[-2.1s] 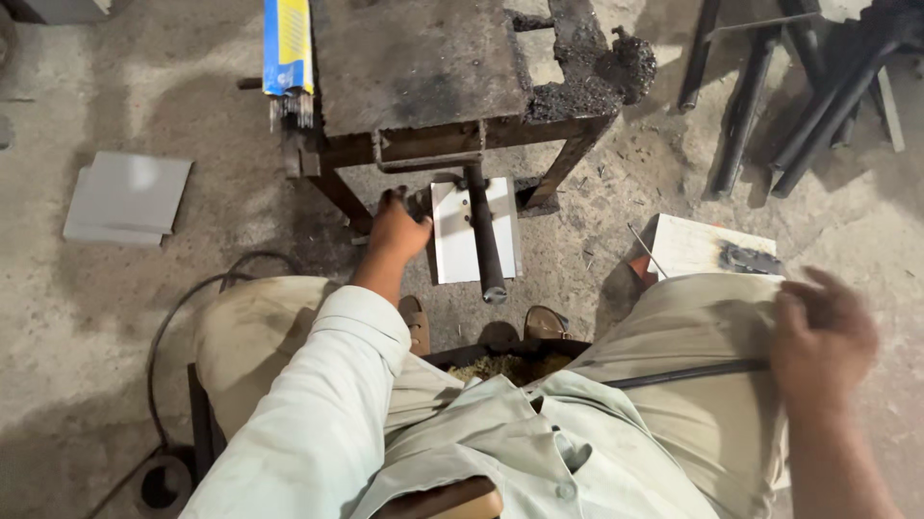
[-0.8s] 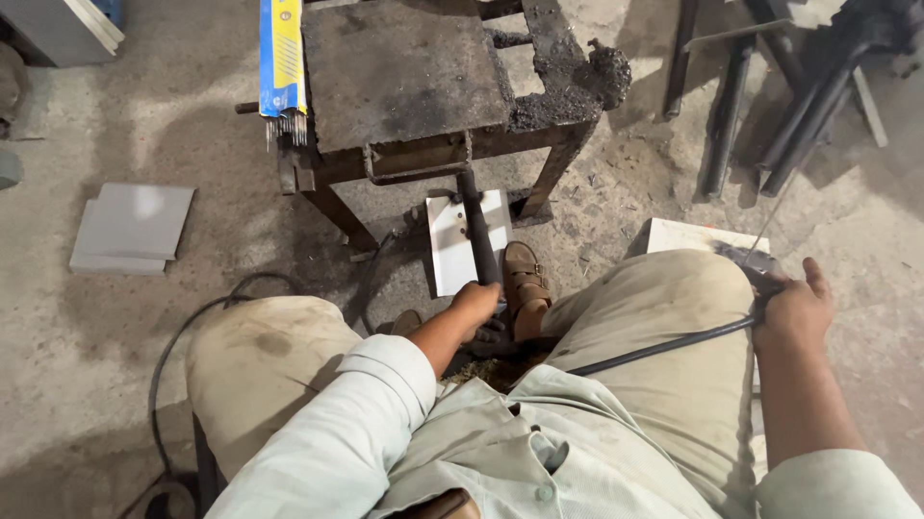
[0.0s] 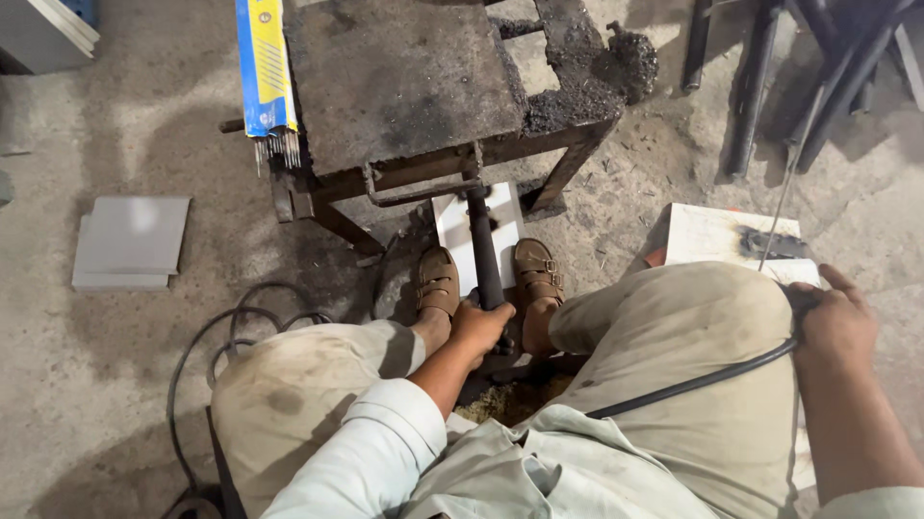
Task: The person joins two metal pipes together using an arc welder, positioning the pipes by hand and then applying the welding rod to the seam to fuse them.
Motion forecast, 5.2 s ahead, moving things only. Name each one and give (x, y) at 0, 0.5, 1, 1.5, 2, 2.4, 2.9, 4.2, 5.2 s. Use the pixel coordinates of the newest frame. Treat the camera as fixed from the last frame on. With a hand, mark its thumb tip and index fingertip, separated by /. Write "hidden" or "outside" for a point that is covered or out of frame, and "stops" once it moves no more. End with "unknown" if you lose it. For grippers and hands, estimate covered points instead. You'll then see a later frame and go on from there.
welding electrode holder with rod and cable: (795, 298) (797, 307) (836, 338) (835, 359) (833, 350) (827, 344) (825, 343) (812, 329) (806, 326)
left hand: (512, 307)/(502, 316) (496, 311)/(484, 319) (511, 305)/(504, 308) (503, 306)/(495, 308) (507, 311)/(499, 316) (432, 256)/(404, 278) (510, 319)/(499, 332) (498, 314)/(487, 318) (501, 282)/(493, 288)
right hand: (820, 294)/(826, 266) (818, 308)/(819, 276) (858, 344)/(863, 309) (858, 358)/(863, 326) (858, 349)/(859, 320) (853, 345)/(855, 315) (854, 335)/(851, 307) (836, 320)/(828, 295) (826, 323)/(814, 293)

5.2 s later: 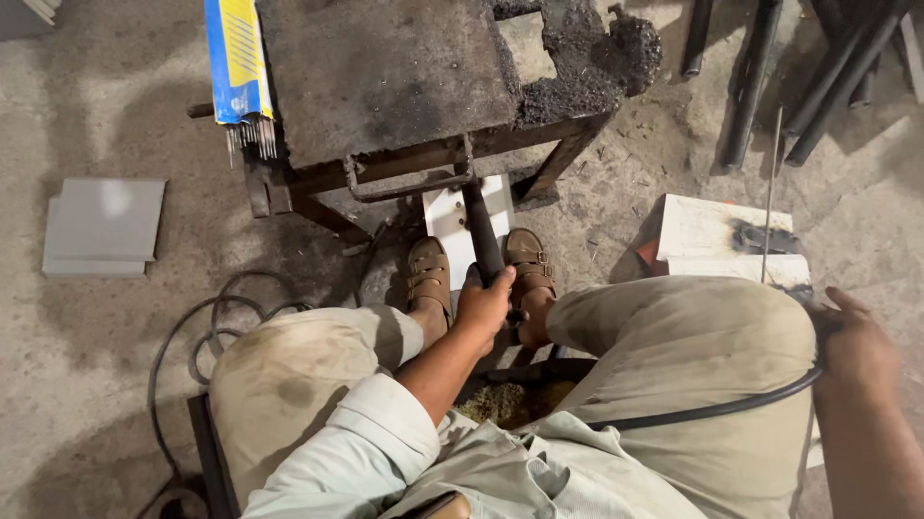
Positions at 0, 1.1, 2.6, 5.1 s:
dark metal pipe with white base plate: (481, 231) (479, 226) (481, 214) outside
welding electrode holder with rod and cable: (817, 320) (838, 322) outside (893, 348)
left hand: (512, 271)/(502, 276) (536, 353)/(535, 291) (483, 288)/(515, 269) outside
right hand: (839, 318)/(828, 286) (862, 296)/(848, 277) outside (739, 195)/(787, 148)

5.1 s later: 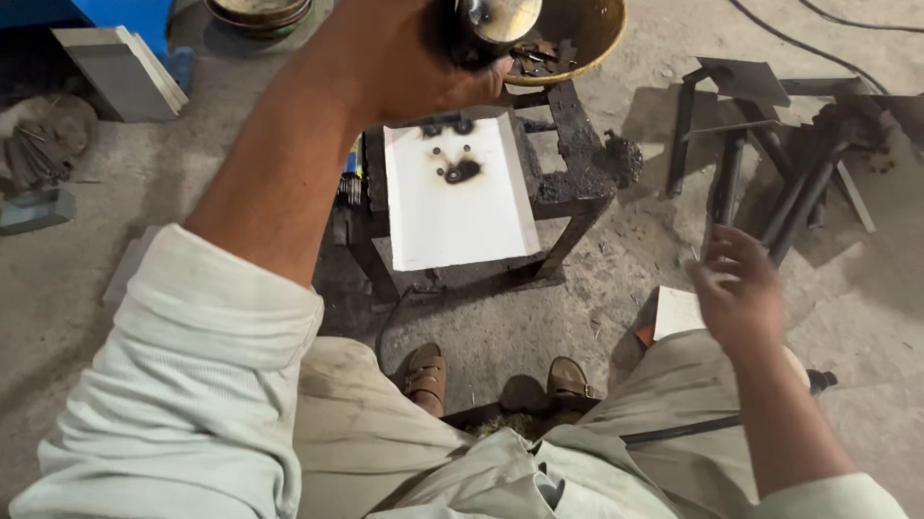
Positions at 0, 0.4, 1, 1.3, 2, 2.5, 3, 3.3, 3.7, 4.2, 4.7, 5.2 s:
dark metal pipe with white base plate: (462, 115) (465, 92) (501, 85) stops
yellow bowl of metal scraps: (570, 36) (570, 36) (570, 36) outside (504, 7) (538, 14) (571, 15) (571, 15) (571, 15) (544, 20) (542, 14) (631, 60)
small rectangular metal tab: hidden hidden hidden hidden hidden hidden hidden (504, 232) (477, 217) (475, 211) (462, 205) (461, 197)
left hand: (498, 84)/(493, 16) (494, 131)/(471, 5) (394, 175)/(389, 176) (398, 173)/(390, 177) (389, 172)/(381, 176) (392, 174)/(383, 178) (416, 183)/(411, 178) (495, 233)/(488, 215) (485, 229)/(475, 221) (481, 219)/(472, 219) (465, 216)/(454, 217) (467, 214)/(459, 209)
right hand: (694, 265)/(722, 236) (591, 241)/(609, 202) (534, 103)/(538, 77) (526, 72)/(531, 47) (533, 74)/(526, 58) (504, 82)/(532, 56) (505, 144)/(495, 123) (515, 233)/(509, 191) (561, 120)/(557, 92) (544, 98)/(561, 60) (625, 121)/(630, 93) (788, 366)/(781, 324)

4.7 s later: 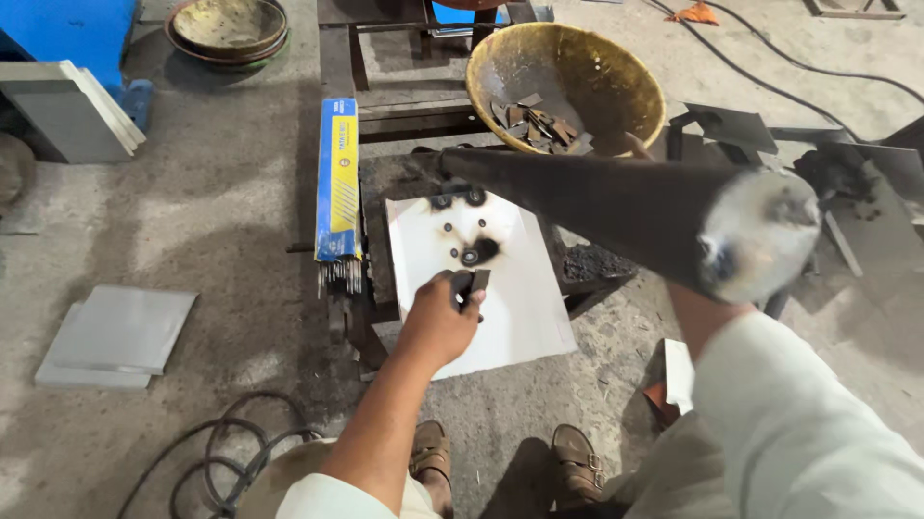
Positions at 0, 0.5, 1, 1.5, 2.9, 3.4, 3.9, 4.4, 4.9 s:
welding electrode holder with rod and cable: hidden hidden (854, 467) outside (661, 270) (656, 267) (650, 262) (686, 275) (653, 303)
yellow bowl of metal scraps: (566, 91) (673, 158) stops
small rectangular metal tab: (479, 281) (480, 275) (465, 293) (453, 289) (431, 291) (424, 311) (421, 290) (460, 227) (454, 190)
left hand: (483, 294)/(470, 293) (487, 295)/(477, 286) (474, 312)/(473, 299) (461, 306)/(460, 295) (441, 309)/(439, 304) (430, 325)/(422, 315) (428, 304)/(420, 296) (468, 238)/(464, 242) (465, 200)/(447, 194)
right hand: (634, 186)/(639, 159) (800, 438)/(788, 392) (838, 440)/(812, 451) outside/(915, 233) (604, 302)/(667, 243) (597, 296)/(659, 235) (596, 291)/(644, 241) (685, 256)/(677, 255) (689, 258)/(650, 252)

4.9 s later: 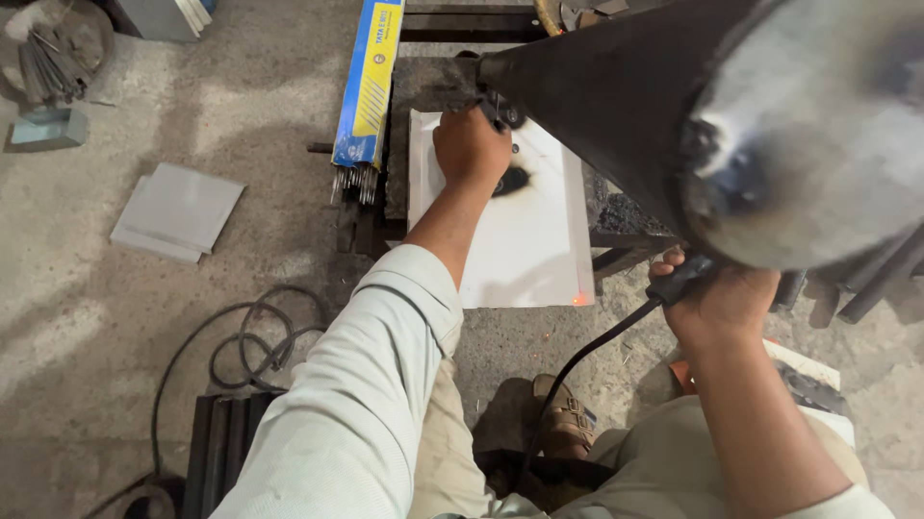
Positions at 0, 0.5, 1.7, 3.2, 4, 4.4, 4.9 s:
welding electrode holder with rod and cable: (690, 274) (669, 284) (643, 293) hidden hidden hidden (710, 273)
left hand: (505, 126)/(486, 116) (503, 122)/(484, 108) (492, 130)/(486, 112) (483, 113)/(485, 128) (479, 114)/(473, 102) (494, 108)/(472, 83) (466, 103)/(457, 84)
right hand: (750, 228)/(705, 214) (725, 229)/(692, 221) (659, 249)/(660, 251) (689, 260)/(671, 248) (704, 257)/(682, 234) (716, 256)/(692, 228) (691, 252)/(736, 211)

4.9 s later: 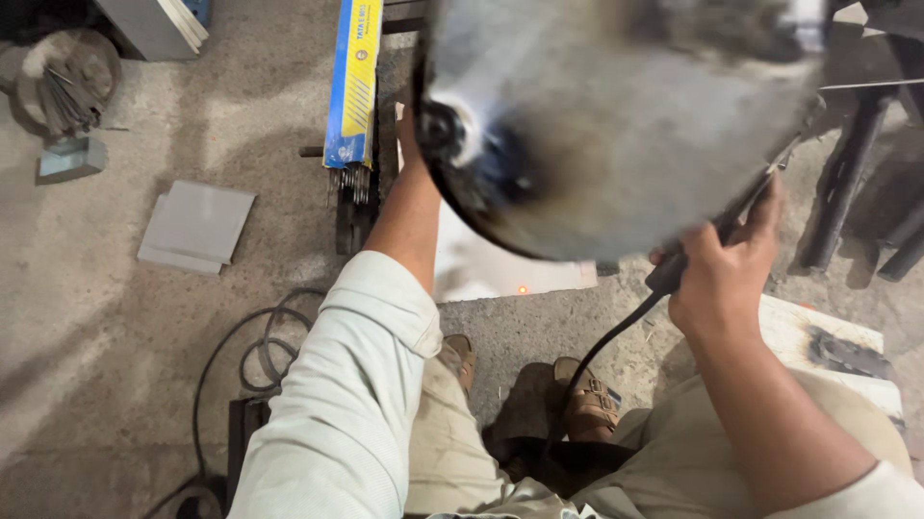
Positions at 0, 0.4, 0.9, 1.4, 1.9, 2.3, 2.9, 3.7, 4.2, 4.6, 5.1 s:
welding electrode holder with rod and cable: (715, 231) (680, 202) (659, 209) (659, 210) (658, 210) (662, 212) (661, 208) (660, 215) stops
left hand: (446, 85)/(436, 67) (496, 208)/(482, 192) (521, 369)/(510, 354) (493, 363)/(486, 344) (495, 362)/(487, 341) (494, 363)/(487, 342) (493, 363)/(486, 343) stops
right hand: (688, 212)/(739, 159) (618, 244)/(722, 157) (607, 250)/(695, 166) (609, 256)/(692, 169) (608, 254)/(693, 174) (611, 256)/(696, 173) (611, 252)/(698, 172) (613, 260)/(694, 178) (612, 263)/(696, 181) (614, 260)/(691, 180) (607, 258)/(673, 188)

